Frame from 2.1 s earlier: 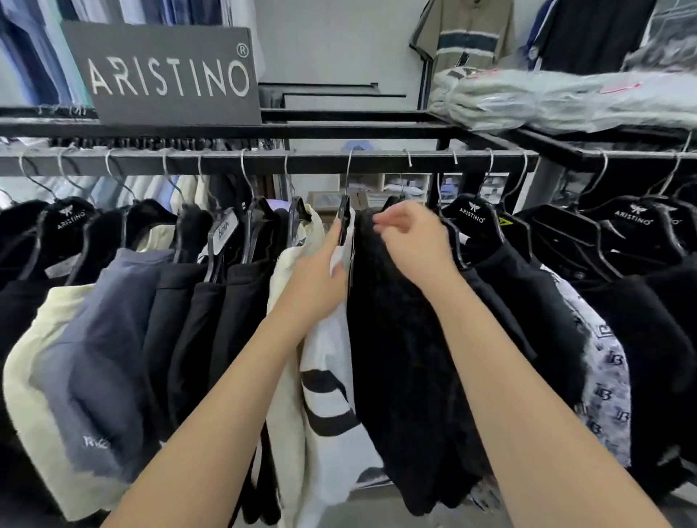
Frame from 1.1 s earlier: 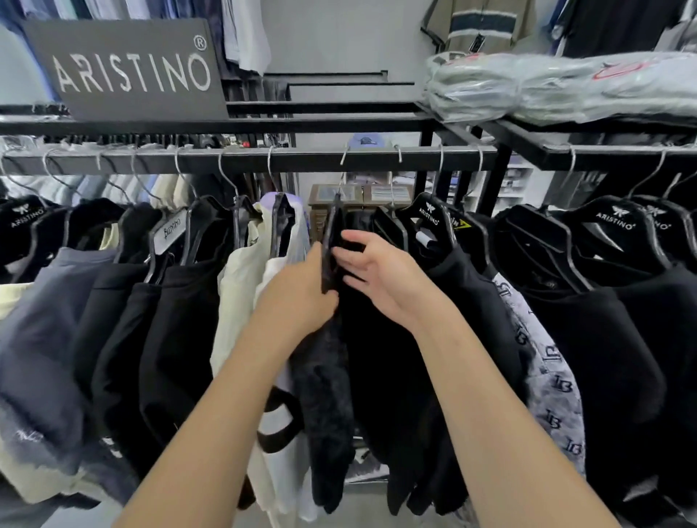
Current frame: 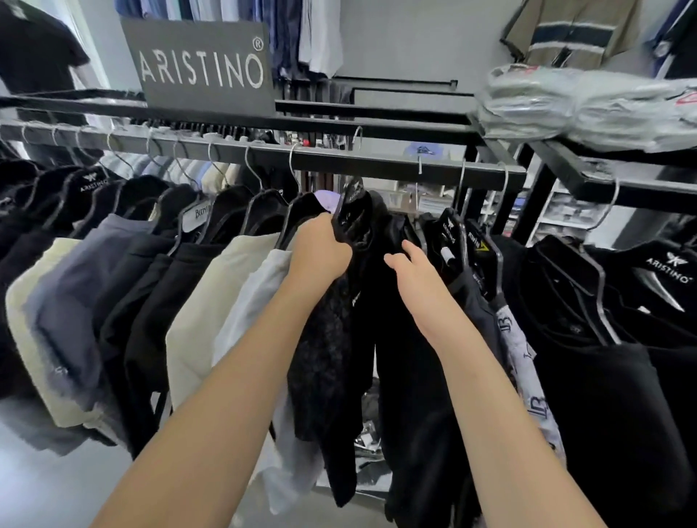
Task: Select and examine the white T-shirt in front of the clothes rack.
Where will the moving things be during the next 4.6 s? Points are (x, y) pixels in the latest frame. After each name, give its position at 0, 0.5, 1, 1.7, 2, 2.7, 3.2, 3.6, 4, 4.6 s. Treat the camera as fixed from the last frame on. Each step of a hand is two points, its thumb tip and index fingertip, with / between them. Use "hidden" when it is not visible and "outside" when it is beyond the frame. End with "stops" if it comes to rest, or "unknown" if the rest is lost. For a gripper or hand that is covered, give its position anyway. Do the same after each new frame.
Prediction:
white T-shirt with black sleeve stripes: (256, 327) (256, 327) (256, 327) (256, 327) (256, 327) (256, 327) (327, 323) (264, 308) stops
mottled black T-shirt with white lettering: (330, 348) (302, 381) (241, 476) outside outside outside outside outside (290, 420) (321, 367)
black Nike T-shirt: (419, 381) (384, 375) stops
left hand: (331, 245)/(334, 244) (279, 327)/(288, 297) (164, 476)/(172, 436) outside outside outside outside (200, 493)/(225, 475) (293, 324)/(309, 312) (341, 231)/(348, 213)
right hand: (388, 255)/(402, 237) (370, 293)/(363, 275) (270, 376)/(260, 328) outside outside (319, 397)/(322, 389) (238, 383)/(237, 386) (234, 365)/(221, 384) (325, 258)/(326, 282) (341, 219)/(337, 222)

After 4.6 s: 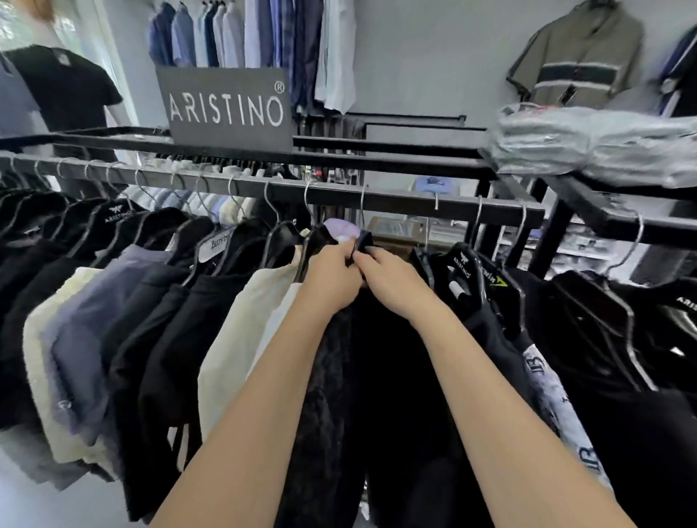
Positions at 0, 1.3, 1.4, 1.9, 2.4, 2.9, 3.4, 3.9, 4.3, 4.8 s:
mottled black T-shirt with white lettering: (332, 403) (319, 334) stops
black Nike T-shirt: (403, 403) (348, 400) (352, 401) (360, 401) (369, 403) (370, 426) outside outside outside outside
black Nike T-shirt with swoosh: (495, 348) (453, 399) (455, 399) (417, 405) (477, 419) (467, 423) hidden hidden hidden hidden
left hand: (356, 264)/(363, 246) (372, 312)/(381, 307) (375, 313)/(387, 303) (380, 316)/(393, 311) (376, 313)/(385, 315) (392, 313)/(393, 307) (347, 413)/(353, 421) outside outside outside
right hand: (356, 252)/(352, 254) (485, 274)/(492, 269) (474, 285)/(479, 298) (434, 284)/(443, 298) (483, 287)/(498, 265) (426, 313)/(435, 292) (394, 367)/(377, 327) outside outside outside

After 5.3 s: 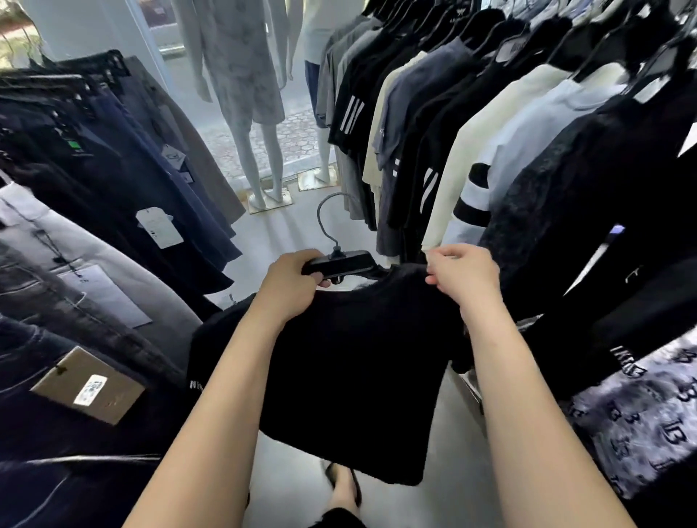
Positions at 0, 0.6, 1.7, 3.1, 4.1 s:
mottled black T-shirt with white lettering: (577, 196) (589, 183) (495, 193) stops
black Nike T-shirt: (348, 370) (386, 336) (562, 210) (594, 166) (594, 166)
black Nike T-shirt with swoosh: (632, 321) (632, 321) (652, 162) (572, 212) (583, 248)
grey monogram-patterned T-shirt: (643, 414) (643, 414) (643, 414) (673, 295) (634, 255)
left hand: (313, 273)/(336, 268) (390, 239)/(412, 239) (680, 90)/(681, 97) outside (570, 148)/(595, 140)
right hand: (436, 253)/(424, 255) (497, 184)/(534, 161) outside outside (601, 110)/(594, 113)

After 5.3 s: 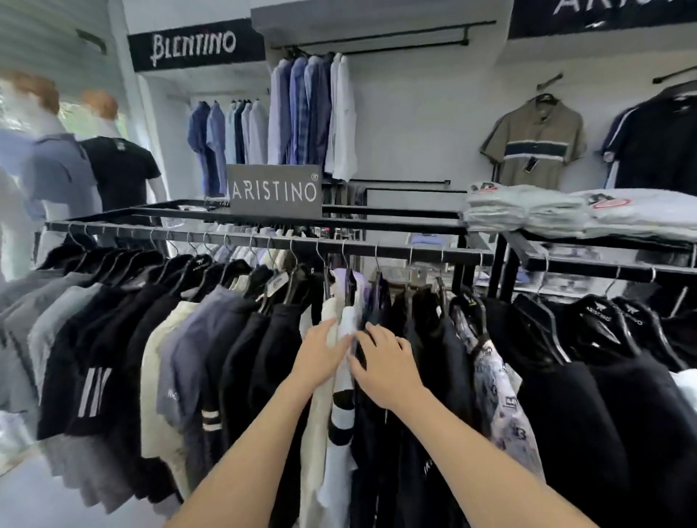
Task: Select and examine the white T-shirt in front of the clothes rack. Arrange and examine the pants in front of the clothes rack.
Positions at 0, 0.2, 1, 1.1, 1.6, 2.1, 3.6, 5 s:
cream T-shirt: (318, 414) (328, 409) (299, 359) (299, 359) (299, 359) (299, 359) hidden hidden
left hand: (351, 332)/(334, 317) (347, 339)/(343, 315) (176, 325)/(163, 309) (177, 328)/(167, 315) (141, 342)/(124, 323) (86, 329)/(79, 315) outside unknown
right hand: (350, 352)/(357, 330) (378, 350)/(386, 333) (217, 363)/(226, 339) (203, 371)/(210, 343) (161, 363)/(178, 336) (133, 371)/(128, 340) unknown

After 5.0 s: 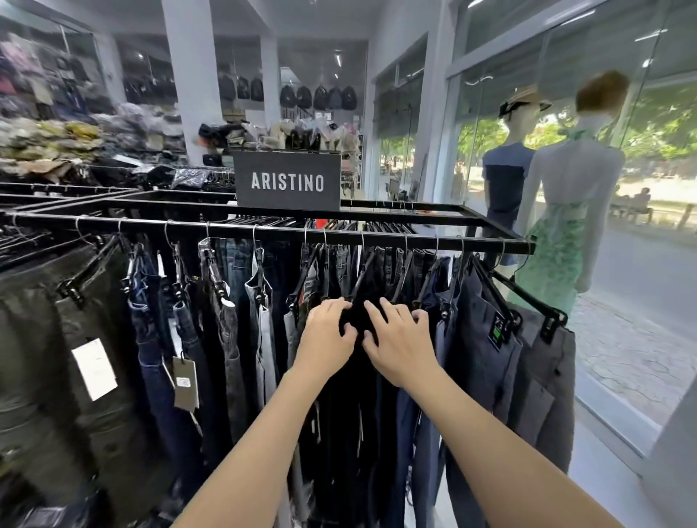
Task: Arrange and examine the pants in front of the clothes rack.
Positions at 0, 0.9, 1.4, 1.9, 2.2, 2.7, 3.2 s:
dark blue jeans: (163, 381) (163, 381) (141, 411) (147, 401) (147, 403) (117, 401) (59, 351)
dark blue jeans with brown tag: (202, 381) (202, 381) (202, 381) (137, 379) (113, 362) outside outside
olive cargo pants with white tag: (114, 392) (114, 392) (114, 392) (114, 392) (84, 380) (60, 368) (5, 352)
dark grey jeans: (231, 365) (229, 400) (218, 337) (218, 337) (218, 337) (218, 337) hidden
light grey jeans: (265, 365) (266, 412) (273, 327) stops
left hand: (345, 324)/(348, 302) (262, 355)/(260, 318) (137, 348)/(121, 309) (132, 346)/(133, 320) (49, 333)/(71, 316) (23, 331)/(52, 307) (47, 222)/(64, 212)
right hand: (370, 337)/(375, 316) (264, 351)/(258, 320) (193, 368)/(182, 335) (163, 358)/(154, 335) (122, 349)/(112, 331) (96, 320)/(94, 303) (83, 224)/(88, 226)

